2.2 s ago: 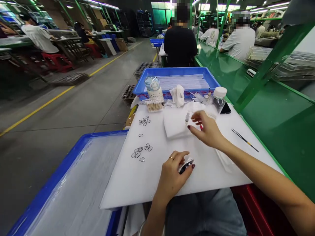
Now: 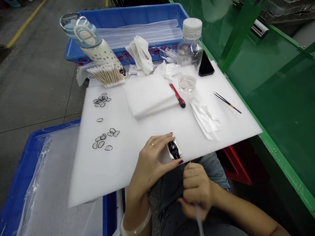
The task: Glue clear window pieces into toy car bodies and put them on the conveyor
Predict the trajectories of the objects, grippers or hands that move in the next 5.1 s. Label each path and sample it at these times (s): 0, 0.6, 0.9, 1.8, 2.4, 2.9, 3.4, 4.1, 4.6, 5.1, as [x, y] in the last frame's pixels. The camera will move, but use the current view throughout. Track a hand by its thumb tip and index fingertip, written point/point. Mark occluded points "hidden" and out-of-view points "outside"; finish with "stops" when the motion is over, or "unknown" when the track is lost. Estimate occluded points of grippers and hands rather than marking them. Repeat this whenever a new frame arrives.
black and white toy car: [173, 149] [178, 152] [176, 149] [176, 150] [178, 150] [179, 157] [168, 147] [164, 141] stops
clear glue syringe: [197, 207] [223, 145] [204, 137] [205, 141] [198, 143] [155, 81] stops
small black-rimmed clear window piece: [108, 148] [108, 148] [108, 148] [108, 148] [108, 148] [108, 148] [108, 148] hidden hidden [159, 144]
left hand: [180, 157]/[177, 138] [187, 157]/[180, 142] [185, 150]/[180, 147] [187, 153]/[180, 145] [187, 153]/[180, 144] [188, 163]/[182, 144] [178, 156]/[175, 139] [108, 144]/[111, 144] [112, 142]/[116, 144] [155, 145]/[158, 141]
right hand: [182, 202]/[199, 203] [292, 134]/[220, 162] [236, 111]/[206, 149] [234, 125]/[205, 153] [223, 128]/[205, 157] [159, 56]/[156, 74] [198, 94]/[199, 97] unknown

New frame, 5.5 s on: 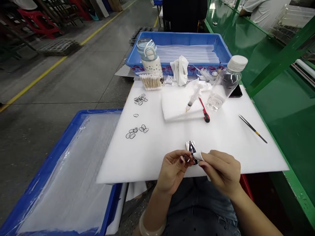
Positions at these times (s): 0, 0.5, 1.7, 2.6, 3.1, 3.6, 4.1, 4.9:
white wiping tissue: [199, 156] [201, 155] [198, 185] [231, 168] [275, 73] [287, 70] [278, 63] [256, 48]
small black-rimmed clear window piece: [187, 158] [187, 159] hidden [187, 166] [182, 164] [176, 162] [177, 161] [184, 155]
clear plastic bottle with white cap: [225, 84] [225, 84] [225, 84] [225, 84] [225, 84] [264, 60] [246, 66] [219, 75]
left hand: [186, 159]/[187, 153] [188, 159]/[188, 155] [186, 165]/[186, 158] [186, 161]/[187, 159] [177, 163]/[184, 159] [173, 160]/[178, 158] [174, 156]/[176, 159] [186, 158]/[185, 150]
right hand: [200, 162]/[197, 159] [206, 162]/[202, 158] [184, 165]/[192, 168] [239, 145]/[237, 149] [296, 49]/[278, 64] outside/[313, 39] unknown

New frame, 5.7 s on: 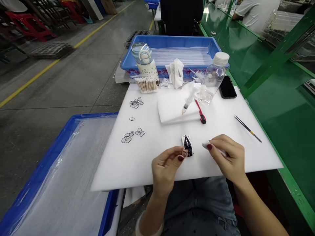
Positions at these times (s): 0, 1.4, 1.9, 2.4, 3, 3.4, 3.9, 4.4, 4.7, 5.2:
black and white toy car: [188, 145] [187, 145] [188, 149] [186, 153] [188, 152] [187, 152] [250, 141] [310, 182] outside outside
white wiping tissue: [209, 146] [199, 148] [206, 142] [199, 154] [218, 143] stops
left hand: [183, 154]/[182, 149] [185, 149]/[186, 141] [190, 158]/[192, 141] [185, 156]/[184, 142] [180, 151]/[185, 143] [180, 152]/[185, 144] [180, 159]/[184, 147] [182, 161]/[185, 151] [184, 160]/[185, 151] [184, 161]/[185, 154]
right hand: [208, 145]/[204, 147] [193, 145]/[192, 145] [204, 141]/[200, 143] [196, 159]/[189, 153] [198, 152]/[198, 144] [194, 156]/[191, 152] [249, 149]/[258, 135] [311, 178]/[309, 172] [301, 177]/[291, 171] [287, 174]/[278, 169]

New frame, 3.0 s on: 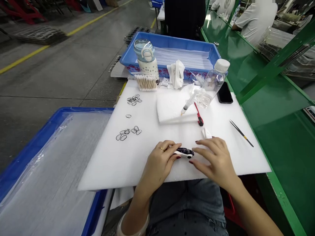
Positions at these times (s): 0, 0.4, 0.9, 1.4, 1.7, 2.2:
black and white toy car: [185, 153] [183, 153] [244, 144] [293, 185] [310, 200] [313, 206]
left hand: [177, 151]/[182, 144] [177, 152]/[182, 144] [177, 159]/[181, 147] [178, 161]/[181, 152] [180, 160]/[181, 152] [180, 161]/[181, 155]
right hand: [194, 153]/[196, 145] [190, 157]/[188, 153] [243, 152]/[252, 140] [295, 182]/[293, 176] [286, 180]/[278, 175] [275, 178]/[266, 172]

